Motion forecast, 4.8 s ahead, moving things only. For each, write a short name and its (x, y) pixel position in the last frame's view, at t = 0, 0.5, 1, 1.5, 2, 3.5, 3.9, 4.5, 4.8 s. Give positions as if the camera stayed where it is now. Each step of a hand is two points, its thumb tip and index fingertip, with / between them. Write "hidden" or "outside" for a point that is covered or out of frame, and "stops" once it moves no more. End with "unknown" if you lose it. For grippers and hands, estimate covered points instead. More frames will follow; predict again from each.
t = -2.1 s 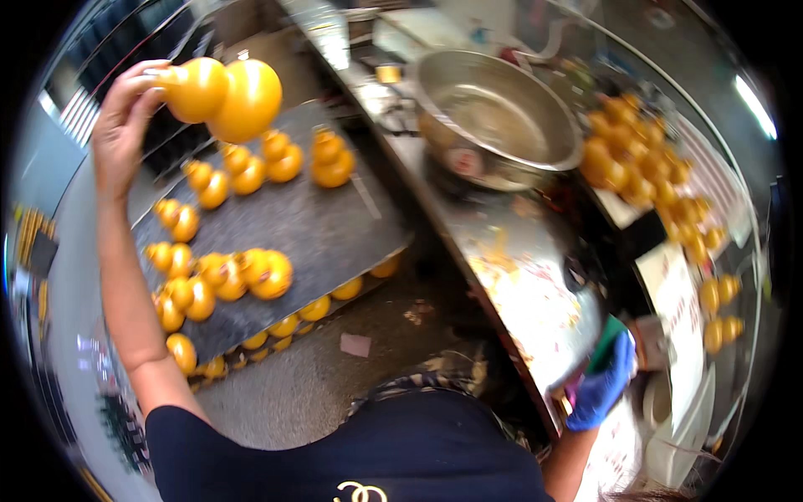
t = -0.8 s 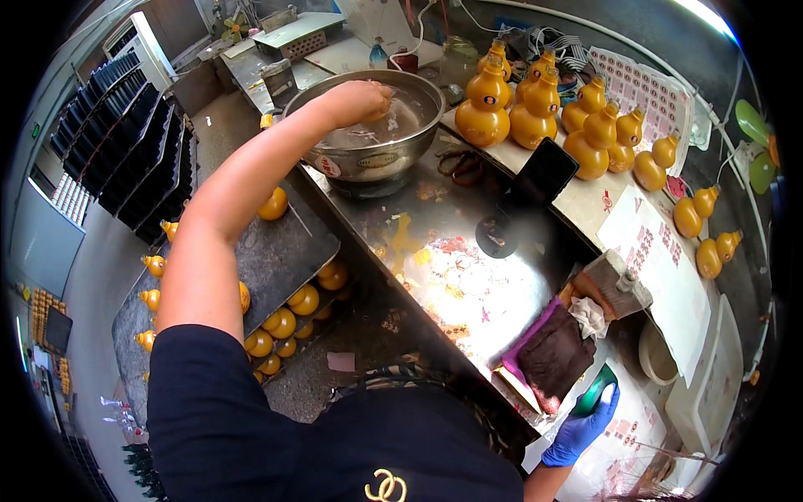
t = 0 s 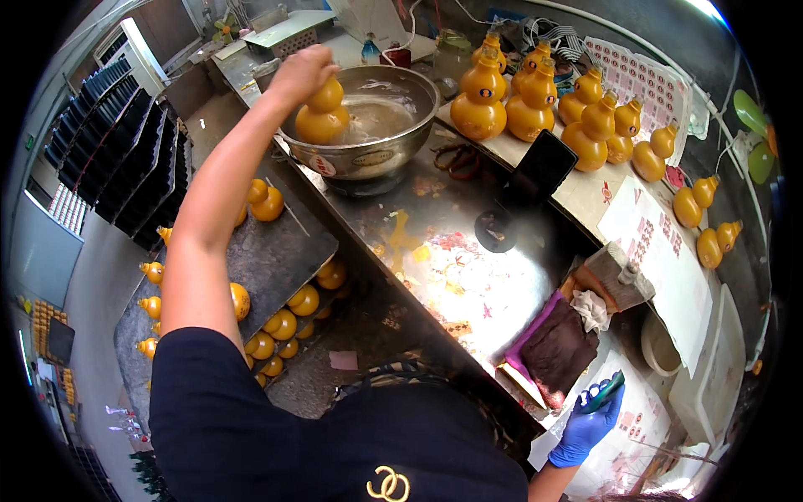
yellow gourd-shaped bottle: (322, 113) (490, 222) (594, 317) stops
green plastic scraper: (604, 393) (560, 409) (565, 393) (565, 386) (554, 458) outside (594, 434) (585, 389) (574, 397)
barcode decal: hidden (591, 442) (591, 442) (591, 442) (594, 429) (572, 499) (614, 376) (588, 342) (584, 339)
left hand: (340, 68)/(327, 66) (516, 113)/(515, 122) (584, 327)/(616, 281) (551, 344)/(585, 304) (560, 340)/(601, 303) (559, 347)/(588, 287) (562, 352)/(594, 300) (583, 341)/(591, 291) (589, 331)/(591, 290)
right hand: (620, 390)/(612, 375) (587, 365)/(588, 345) (577, 345)/(606, 324) (576, 336)/(612, 315) (588, 430)/(606, 423) outside/(571, 498) (618, 388)/(615, 384) (608, 340)/(611, 332) (599, 342)/(602, 331)

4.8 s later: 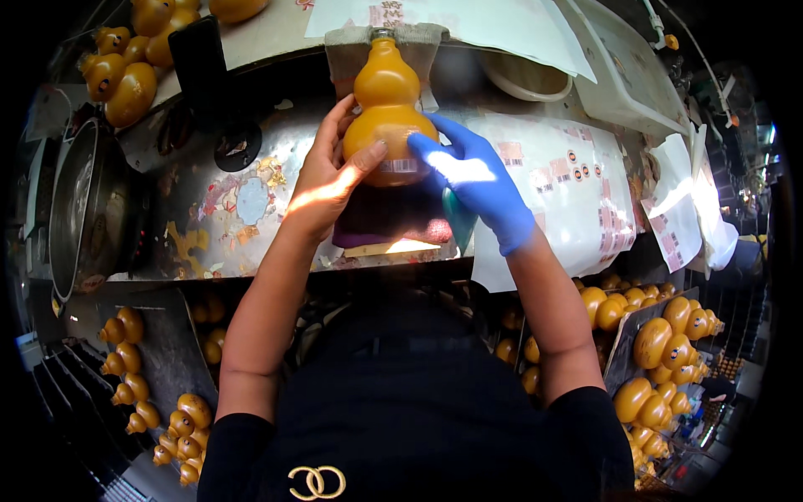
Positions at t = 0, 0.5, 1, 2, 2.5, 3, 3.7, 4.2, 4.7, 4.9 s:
green plastic scraper: (457, 213) (455, 215) (459, 214) (455, 213) (454, 210) (430, 181) (438, 186) (459, 196) stops
left hand: (384, 144)/(356, 98) (384, 150)/(357, 105) (386, 152)/(355, 103) (386, 156)/(355, 101) (382, 155)/(356, 106) (383, 124)/(359, 94) (360, 117)/(361, 95) (399, 131)/(363, 95) (391, 123)/(365, 94) (390, 118)/(366, 93)
right hand: (414, 140)/(422, 121) (415, 144)/(420, 121) (413, 150)/(417, 122) (410, 152)/(414, 125) (443, 134)/(426, 127) (425, 183)/(441, 162) (425, 196)/(432, 168) (426, 126)/(428, 124) (412, 121)/(410, 139) (416, 118)/(409, 138)

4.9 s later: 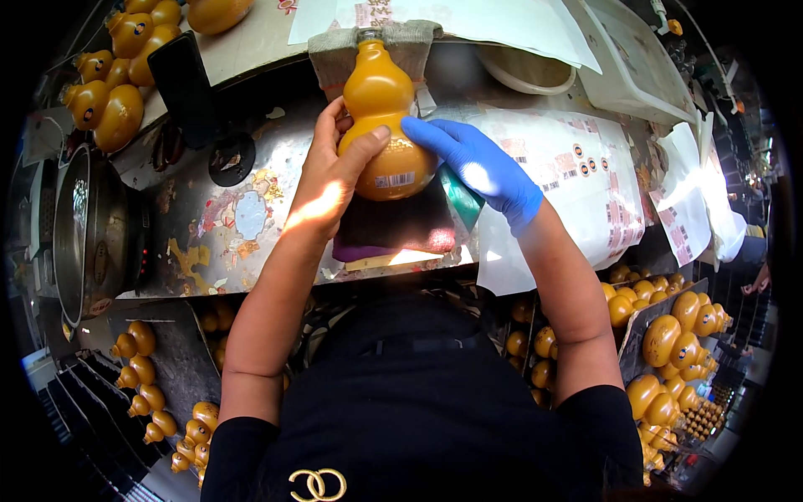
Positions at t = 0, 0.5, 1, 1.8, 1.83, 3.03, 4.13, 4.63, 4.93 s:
green plastic scraper: (460, 197) (417, 127) (397, 112) (444, 139) (440, 140) (375, 212) (570, 276) (579, 268) (573, 268)
barcode decal: (394, 166) (392, 170) (394, 169) (390, 165) (391, 164) (395, 158) (355, 162) (353, 154) (354, 153)
left hand: (383, 127)/(357, 98) (400, 182)/(348, 107) (400, 184)/(349, 110) (365, 123)/(343, 94) (366, 122)/(343, 93) (343, 118)/(359, 99) (378, 190)/(324, 111) stops
right hand: (411, 125)/(406, 142) (419, 125)/(407, 98) (396, 113)/(385, 85) (442, 130)/(460, 110) (441, 132)/(460, 111) (392, 235)/(364, 225) (599, 251)/(597, 241) (611, 254)/(598, 241) (597, 258)/(590, 252)

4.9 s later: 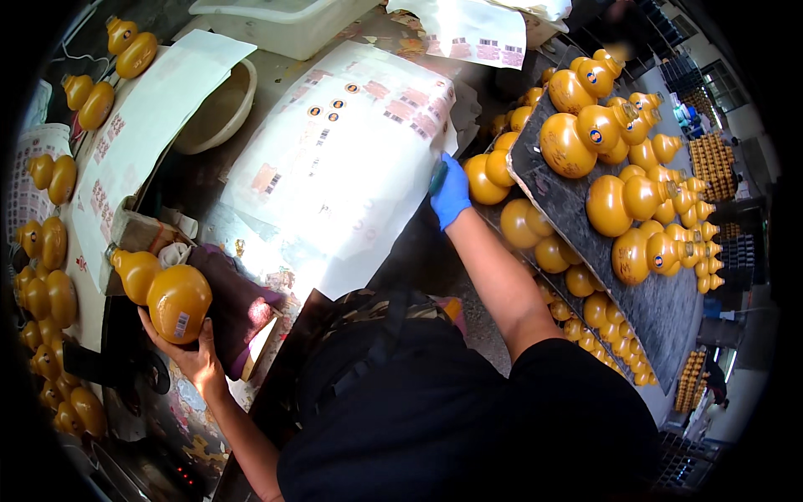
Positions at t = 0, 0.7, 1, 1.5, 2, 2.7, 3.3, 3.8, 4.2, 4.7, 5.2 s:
green plastic scraper: (438, 177) (380, 198) (334, 216) (157, 214) (211, 259) (206, 256) (202, 256) (209, 258) (205, 262) (200, 266) (212, 258)
barcode decal: (176, 316) (187, 310) (195, 301) (192, 311) (196, 310) stops
round blue and orange logo decal: hidden hidden (260, 192) (141, 277) (152, 274) stops
left hand: (205, 316)/(142, 308) (201, 340)/(144, 306) (140, 308)/(139, 283) (131, 283)/(132, 260) (139, 281)/(137, 264) (134, 279)/(140, 262) (133, 277)/(142, 263) (144, 284)/(140, 264) (131, 276)/(142, 261) (132, 281)/(143, 260) (144, 288)/(147, 262)
right hand: (447, 148)/(437, 150) (441, 182)/(442, 187) (264, 189)/(269, 182) (128, 274)/(125, 263) (142, 268)/(166, 253) (138, 264)/(164, 262) (137, 260)/(161, 261) (143, 273)/(163, 259) (135, 268)/(165, 261) (135, 260)/(159, 261) (144, 264)/(167, 259)

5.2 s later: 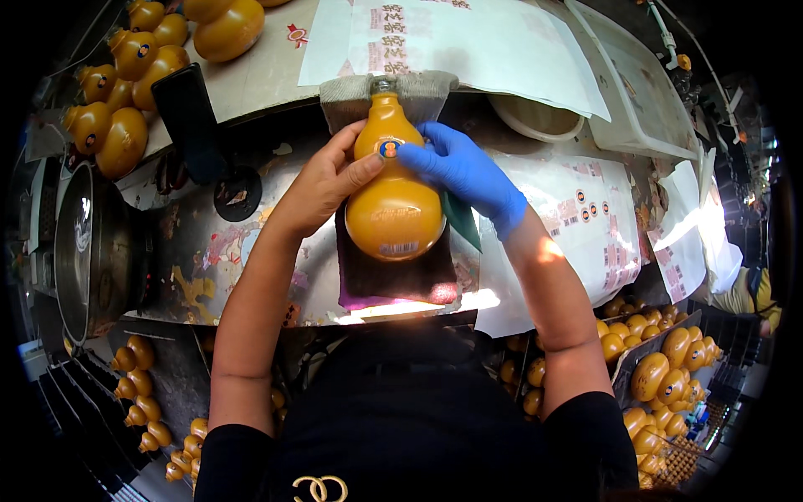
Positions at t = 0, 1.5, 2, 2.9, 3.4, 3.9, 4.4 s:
green plastic scraper: (460, 215) (434, 118) (403, 185) (399, 77) (484, 106) (524, 163) (509, 127)
barcode decal: (398, 233) (398, 224) (401, 231) (399, 224) (404, 230) (398, 226) (400, 215)
red Chinese lettering decal: (388, 54) (388, 54) (388, 54) (388, 54) (396, 55) (496, 74) (499, 72)
left hand: (381, 157)/(383, 129) (372, 124)/(395, 126) (367, 126)/(392, 121) (392, 155)/(383, 125) (399, 278)/(338, 174) (399, 248)/(349, 161) (402, 241)/(351, 155)
right hand: (403, 139)/(402, 151) (431, 128)/(450, 103) (435, 195)/(416, 184) (406, 80)/(399, 53) (435, 60)/(412, 55) (520, 98)/(508, 111) (503, 80)/(494, 96)

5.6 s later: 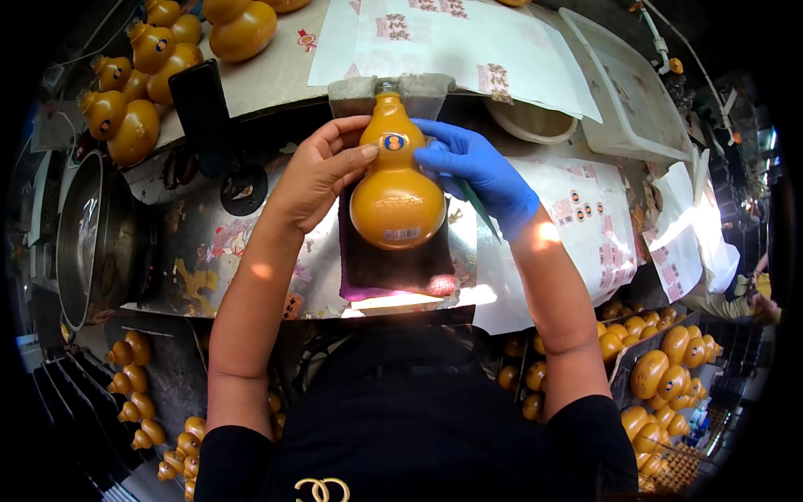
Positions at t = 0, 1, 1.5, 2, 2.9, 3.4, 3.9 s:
green plastic scraper: (477, 205) (456, 223) (456, 211) (486, 230) (520, 242) (485, 253) hidden
round blue and orange logo decal: (394, 142) (391, 141) (404, 128) (418, 141) (472, 151) (427, 131) (393, 144)
left hand: (374, 147)/(372, 120) (380, 141)/(377, 129) (394, 127)/(389, 119) (396, 125)/(395, 130) (382, 242)/(384, 178) (397, 244)/(389, 177) (369, 139)/(363, 120)
right hand: (419, 150)/(401, 127) (403, 169)/(410, 135) (408, 146)/(413, 128) (426, 155)/(423, 152) (492, 169)/(474, 164) (460, 180)/(435, 133) (437, 197)/(401, 141)

